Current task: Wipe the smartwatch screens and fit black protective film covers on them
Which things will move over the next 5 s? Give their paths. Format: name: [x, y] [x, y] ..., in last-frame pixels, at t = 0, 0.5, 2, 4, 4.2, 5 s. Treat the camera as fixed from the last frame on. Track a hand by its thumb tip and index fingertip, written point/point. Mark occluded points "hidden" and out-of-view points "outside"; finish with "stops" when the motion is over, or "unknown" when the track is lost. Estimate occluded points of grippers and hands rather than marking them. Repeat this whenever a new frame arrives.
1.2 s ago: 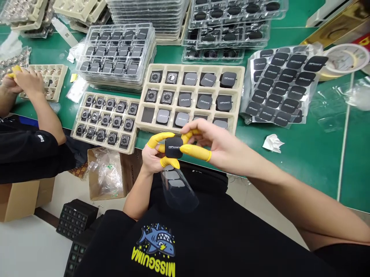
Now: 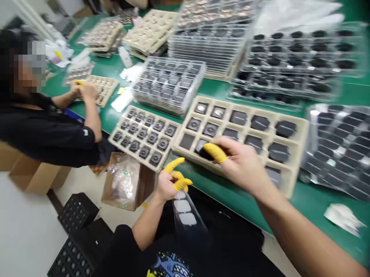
black square smartwatch: [207, 152] [184, 144] [187, 137] stops
black square smartwatch: [210, 129] hidden [209, 127] [221, 197] [225, 192] hidden
clear plastic backing strip: [188, 218] [187, 205] [169, 230] [222, 227] [223, 217] hidden
crumpled white wipe: [343, 219] [343, 219] [343, 219] [343, 219] [343, 219] [344, 205]
left hand: [189, 185]/[186, 160] [190, 178]/[184, 157] [169, 196]/[162, 183] [228, 212]/[216, 184] [236, 207]/[216, 177] unknown
right hand: [199, 150]/[200, 155] [190, 139]/[188, 141] [206, 129]/[210, 116] [321, 217]/[322, 221] outside [350, 207]/[350, 199]

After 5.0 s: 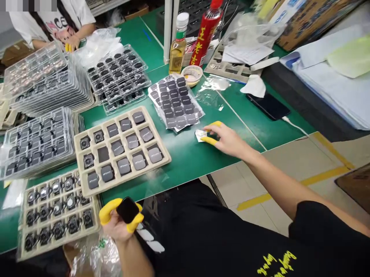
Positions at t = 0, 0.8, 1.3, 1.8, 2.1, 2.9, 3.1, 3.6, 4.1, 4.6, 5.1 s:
black square smartwatch: hidden [149, 209] [139, 215] [138, 216] [135, 220] [140, 221] [142, 222] [141, 225] [140, 228] [141, 228] [143, 225]
clear plastic backing strip: hidden [153, 247] [150, 254] [151, 253] [148, 250] [151, 253] [151, 257] [151, 263] [151, 266] [152, 264] [155, 264]
crumpled white wipe: [201, 135] [152, 215] [143, 193] [137, 213] [147, 188] [146, 207] [144, 212] [142, 228] [143, 230] [143, 224] [137, 232]
right hand: [204, 134]/[202, 129] [154, 211]/[152, 223] [146, 197]/[145, 204] [141, 209]/[137, 220] [149, 197]/[145, 204] [148, 207]/[147, 212] [144, 212]/[143, 214] [146, 226]/[145, 231] [148, 225]/[145, 234] [149, 221]/[147, 231] [142, 232]/[144, 235]

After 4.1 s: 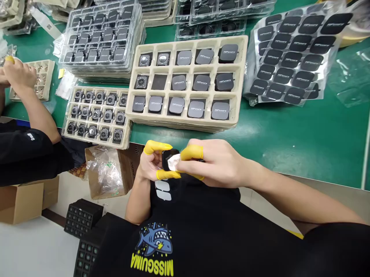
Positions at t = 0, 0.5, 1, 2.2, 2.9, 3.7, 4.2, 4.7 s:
black square smartwatch: [170, 160] [171, 161] [169, 161] [172, 156] [166, 154] [194, 175] [162, 181] [117, 189]
clear plastic backing strip: [169, 189] [170, 189] [168, 192] [174, 182] [173, 180] [198, 217] [268, 206] [259, 232]
crumpled white wipe: [174, 162] [179, 157] [167, 161] [195, 143] hidden [324, 119] stops
left hand: [178, 186]/[169, 148] [174, 192]/[170, 149] [179, 188]/[176, 152] [176, 178]/[170, 147] [172, 175]/[163, 145] [204, 206]/[194, 157] unknown
right hand: [185, 160]/[176, 166] [190, 157]/[182, 164] [175, 163]/[172, 167] [198, 147]/[195, 148] unknown

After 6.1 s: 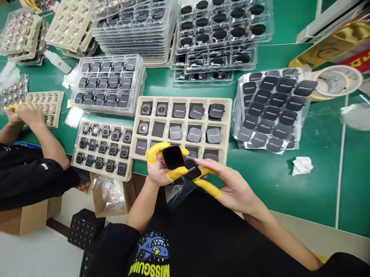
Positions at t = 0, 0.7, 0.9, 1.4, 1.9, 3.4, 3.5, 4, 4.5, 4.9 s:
black square smartwatch: [173, 157] [175, 150] [175, 149] [176, 151] [172, 154] [163, 151] [163, 152] [156, 144] [174, 154] [173, 154]
clear plastic backing strip: [184, 183] [185, 171] [183, 173] [184, 172] [179, 174] [186, 186] [187, 186] [169, 179] [178, 195] [175, 194]
black protective film cover: [191, 170] [191, 157] [189, 157] [190, 156] [189, 158] [180, 166] [179, 165] [180, 183] [180, 147] [173, 153]
left hand: [187, 174]/[169, 147] [186, 171]/[173, 139] [188, 175]/[173, 137] [183, 174]/[173, 138] [177, 171]/[169, 145] [179, 164]/[152, 142] [183, 166]/[153, 142] [166, 153]/[149, 135] [184, 176]/[166, 142] [183, 179]/[169, 142]
right hand: [196, 183]/[192, 161] [189, 167]/[186, 151] [185, 162]/[184, 157] [180, 162]/[182, 165] [176, 166]/[177, 167] [173, 172]/[172, 166] [175, 171]/[173, 160] [191, 186]/[187, 192] [182, 138]/[190, 142] [171, 152]/[181, 153]

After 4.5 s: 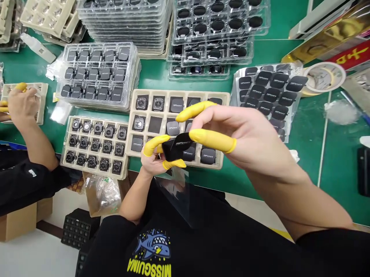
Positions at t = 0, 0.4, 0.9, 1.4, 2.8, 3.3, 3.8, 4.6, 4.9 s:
black square smartwatch: [172, 151] [171, 151] [171, 151] [171, 150] [172, 149] [170, 149] [175, 153] [152, 126] [153, 126]
clear plastic backing strip: [178, 194] [176, 193] [176, 193] [174, 191] [175, 191] [172, 190] [172, 194] [139, 189] [136, 188]
black protective film cover: [183, 143] [173, 150] [173, 150] [173, 150] [175, 149] [170, 148] [175, 151] [152, 126] [153, 126]
left hand: [183, 173]/[165, 139] [182, 176]/[167, 138] [182, 173]/[169, 137] [183, 173]/[169, 138] [182, 174]/[169, 136] [175, 172]/[167, 135] [181, 172]/[174, 142] [134, 160]/[123, 139] [127, 162]/[122, 147]
right hand: [186, 133]/[192, 138] [172, 148]/[181, 149] [175, 147]/[183, 150] [174, 147]/[182, 150] [170, 151]/[182, 151] [175, 143]/[180, 129] [160, 157]/[175, 157] [151, 119]/[156, 125] [149, 117]/[153, 112]

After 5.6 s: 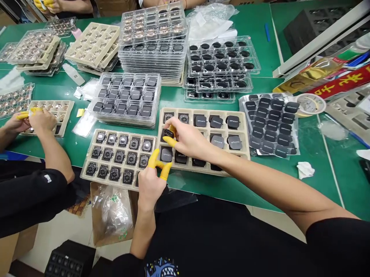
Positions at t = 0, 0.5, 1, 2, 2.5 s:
black square smartwatch: [168, 135] [179, 159] [195, 166] [202, 158] [205, 154]
clear plastic backing strip: [176, 199] [192, 199] [198, 199] [216, 193] [225, 191]
left hand: [168, 164]/[164, 164] [182, 167]/[186, 181] [198, 176]/[190, 156] unknown
right hand: [167, 140]/[165, 133] [180, 157]/[177, 154] [198, 159]/[194, 159] [354, 116]/outside [313, 168]/[309, 167]

